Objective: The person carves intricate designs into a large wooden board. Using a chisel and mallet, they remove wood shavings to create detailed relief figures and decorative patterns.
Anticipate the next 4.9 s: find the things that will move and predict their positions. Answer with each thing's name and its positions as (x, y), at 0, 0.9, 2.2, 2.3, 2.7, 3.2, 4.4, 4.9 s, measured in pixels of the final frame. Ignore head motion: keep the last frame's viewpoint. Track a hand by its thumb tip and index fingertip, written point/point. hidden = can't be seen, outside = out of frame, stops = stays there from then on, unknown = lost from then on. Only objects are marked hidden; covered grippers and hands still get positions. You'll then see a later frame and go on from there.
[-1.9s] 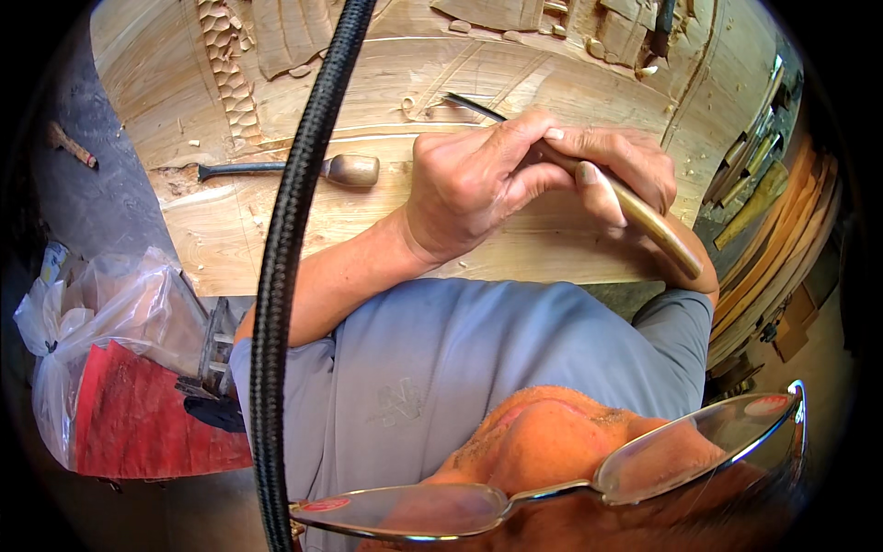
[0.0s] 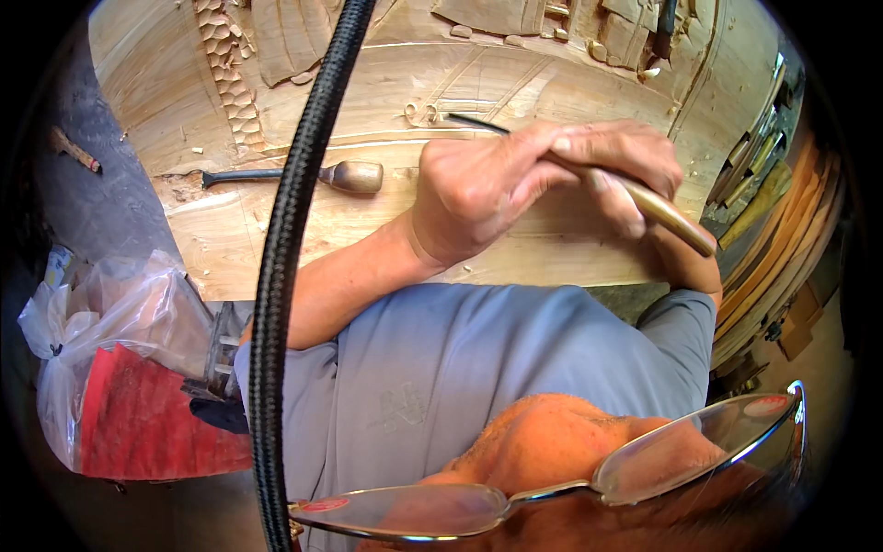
long wooden-handled carving gouge: (590, 168) (630, 161) (629, 154) (628, 153) (625, 151) (613, 149) (621, 174) (620, 174)
left hand: (556, 167)/(563, 128) (588, 148)/(609, 110) (577, 134)/(596, 101) (577, 133)/(597, 102) (571, 132)/(595, 104) (567, 135)/(588, 103) (585, 163)/(599, 126) (584, 160)/(598, 125)
right hand: (594, 169)/(561, 142) (629, 160)/(601, 129) (620, 146)/(594, 122) (623, 146)/(594, 123) (622, 146)/(592, 121) (610, 144)/(579, 120) (622, 166)/(592, 143) (617, 164)/(590, 142)

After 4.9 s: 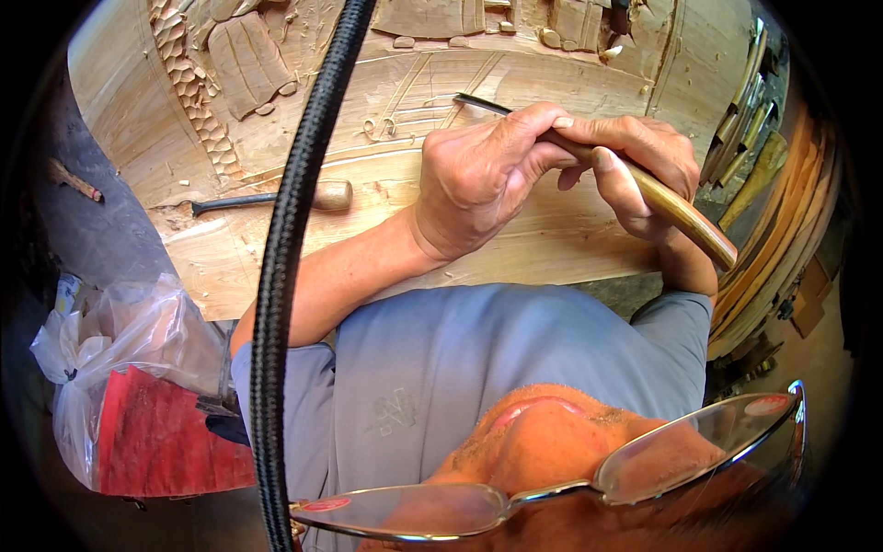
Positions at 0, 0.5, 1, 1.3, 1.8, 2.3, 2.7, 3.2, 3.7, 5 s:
long wooden-handled carving gouge: (600, 160) (593, 153) (590, 148) (584, 149) (565, 136) (581, 156) (579, 154) (566, 140) (575, 157) (570, 154)
left hand: (562, 149)/(570, 112) (552, 142)/(564, 108) (548, 148)/(555, 104) (552, 145)/(559, 108) (536, 135)/(544, 102) (548, 152)/(554, 107) (546, 146)/(555, 109) (539, 142)/(540, 100) (538, 153)/(545, 107) (535, 151)/(544, 111)
right hand: (596, 149)/(563, 130) (590, 145)/(556, 125) (588, 144)/(554, 118) (583, 143)/(549, 120) (564, 136)/(530, 114) (575, 154)/(546, 128) (576, 149)/(544, 124) (568, 140)/(532, 114) (573, 153)/(541, 126) (568, 152)/(534, 125)

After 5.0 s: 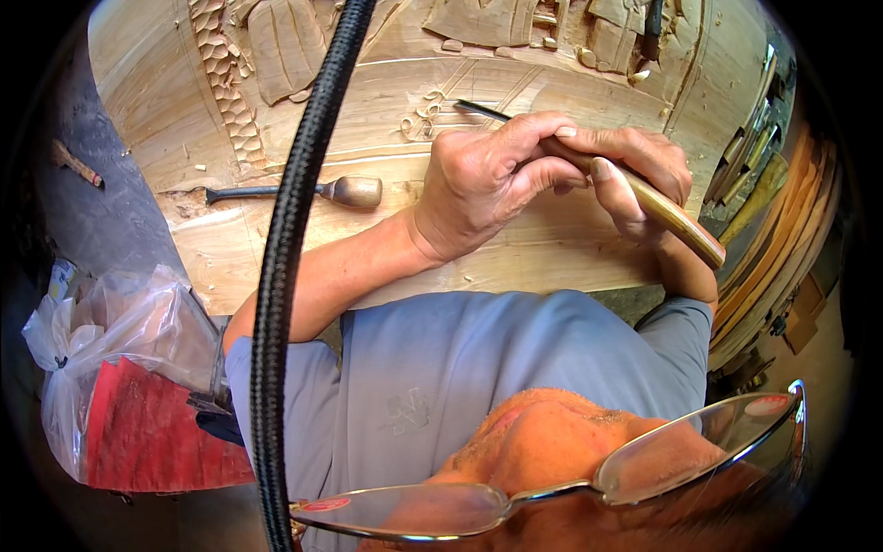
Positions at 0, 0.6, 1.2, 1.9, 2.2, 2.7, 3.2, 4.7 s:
long wooden-handled carving gouge: (596, 166) (585, 155) (624, 177) (641, 159) (639, 159) (639, 163) (639, 162) (632, 153)
left hand: (563, 160)/(574, 124) (558, 152)/(561, 115) (578, 177)/(596, 133) (591, 144)/(615, 111) (587, 143)/(612, 111) (586, 144)/(608, 113) (583, 142)/(605, 114) (590, 137)/(609, 112)
right hand: (594, 163)/(565, 136) (583, 154)/(553, 130) (619, 175)/(590, 150) (639, 154)/(608, 128) (637, 154)/(605, 127) (636, 156)/(603, 129) (637, 158)/(605, 128) (629, 148)/(600, 125)

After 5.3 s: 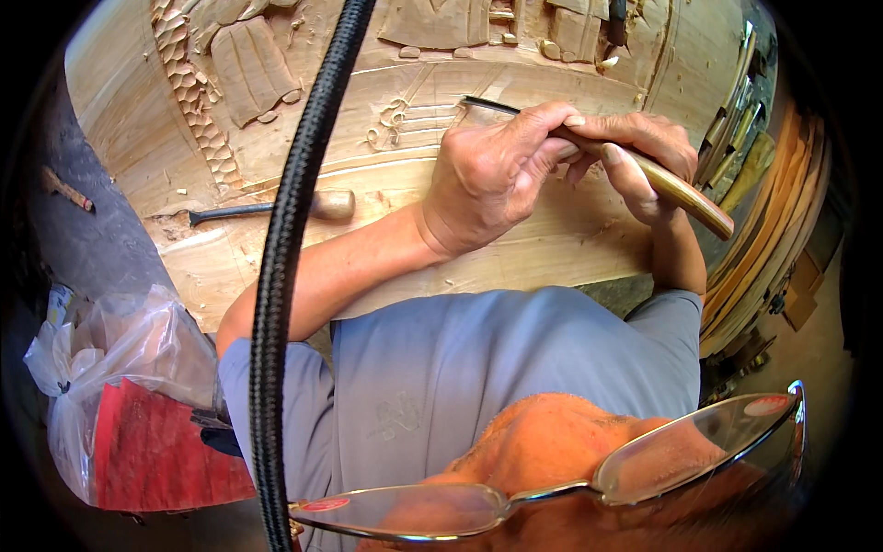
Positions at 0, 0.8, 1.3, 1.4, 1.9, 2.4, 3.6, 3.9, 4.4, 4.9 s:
long wooden-handled carving gouge: (603, 149) (600, 148) (593, 149) (593, 149) (581, 137) (596, 147) (586, 142) (581, 139) (571, 137) (586, 144)
left hand: (555, 134)/(572, 109) (561, 142)/(572, 105) (567, 150)/(570, 107) (565, 148)/(567, 108) (554, 136)/(552, 98) (550, 144)/(566, 100) (564, 148)/(559, 102) (553, 144)/(552, 99) (546, 147)/(541, 98) (557, 156)/(556, 102)
right hand: (602, 144)/(570, 123) (597, 139)/(565, 117) (593, 143)/(560, 119) (592, 144)/(559, 119) (578, 131)/(544, 110) (591, 143)/(560, 118) (582, 135)/(549, 114) (574, 137)/(542, 113) (561, 134)/(532, 110) (580, 135)/(550, 115)

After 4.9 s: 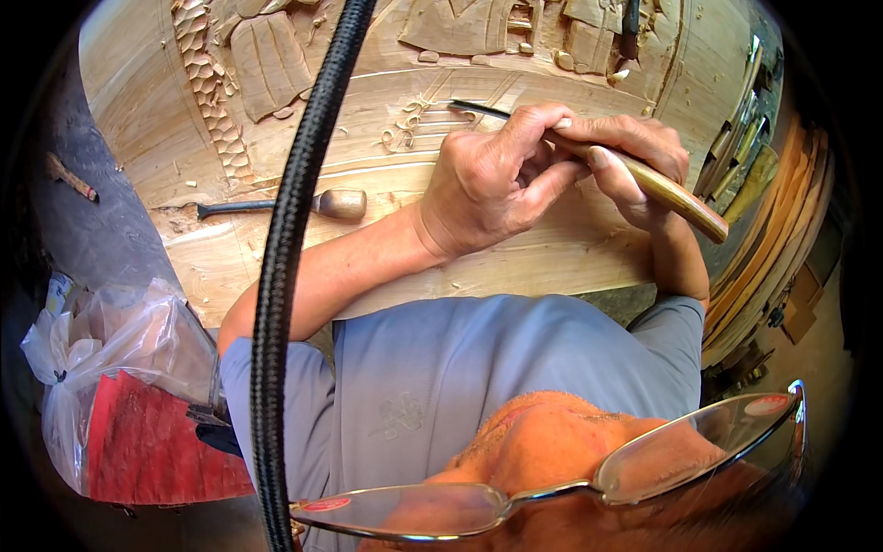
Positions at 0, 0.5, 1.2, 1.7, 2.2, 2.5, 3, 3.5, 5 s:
long wooden-handled carving gouge: (595, 153) (584, 147) (601, 166) (630, 160) (626, 155) (624, 157) (630, 157) (624, 149) (620, 164)
left hand: (565, 164)/(567, 111) (558, 155)/(554, 110) (566, 171)/(575, 125) (562, 177)/(591, 114) (562, 171)/(589, 109) (559, 169)/(586, 109) (572, 157)/(600, 103) (563, 133)/(593, 103) (565, 145)/(598, 116)
right hand: (589, 144)/(560, 123) (578, 144)/(547, 121) (601, 161)/(569, 138) (630, 156)/(600, 132) (622, 148)/(594, 127) (619, 151)/(592, 127) (616, 145)/(592, 126) (616, 140)/(590, 120) (613, 154)/(590, 136)

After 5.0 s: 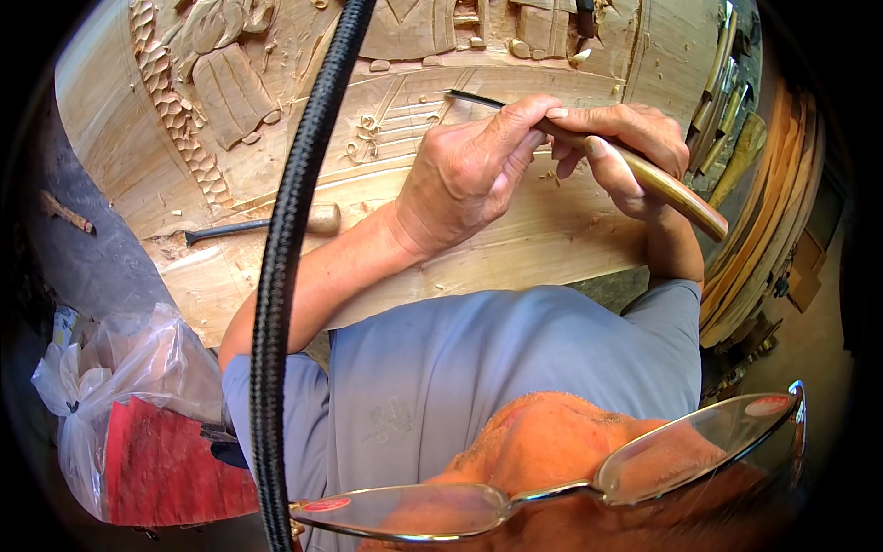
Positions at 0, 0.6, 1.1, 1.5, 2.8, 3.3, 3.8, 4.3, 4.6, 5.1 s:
long wooden-handled carving gouge: (592, 145) (588, 142) (587, 140) (580, 138) (584, 142) (576, 135) (578, 134) (585, 139) (581, 134) (575, 137)
left hand: (533, 132)/(561, 98) (532, 131)/(553, 97) (531, 127)/(553, 96) (526, 126)/(547, 95) (543, 133)/(552, 94) (546, 135)/(547, 95) (544, 134)/(544, 92) (547, 137)/(552, 94) (549, 132)/(550, 93) (548, 147)/(543, 85)
right hand: (584, 136)/(556, 120) (581, 134)/(552, 118) (582, 132)/(547, 116) (576, 132)/(542, 113) (578, 134)/(547, 117) (573, 129)/(537, 107) (571, 128)/(539, 109) (575, 129)/(544, 110) (573, 124)/(539, 109) (568, 128)/(537, 111)

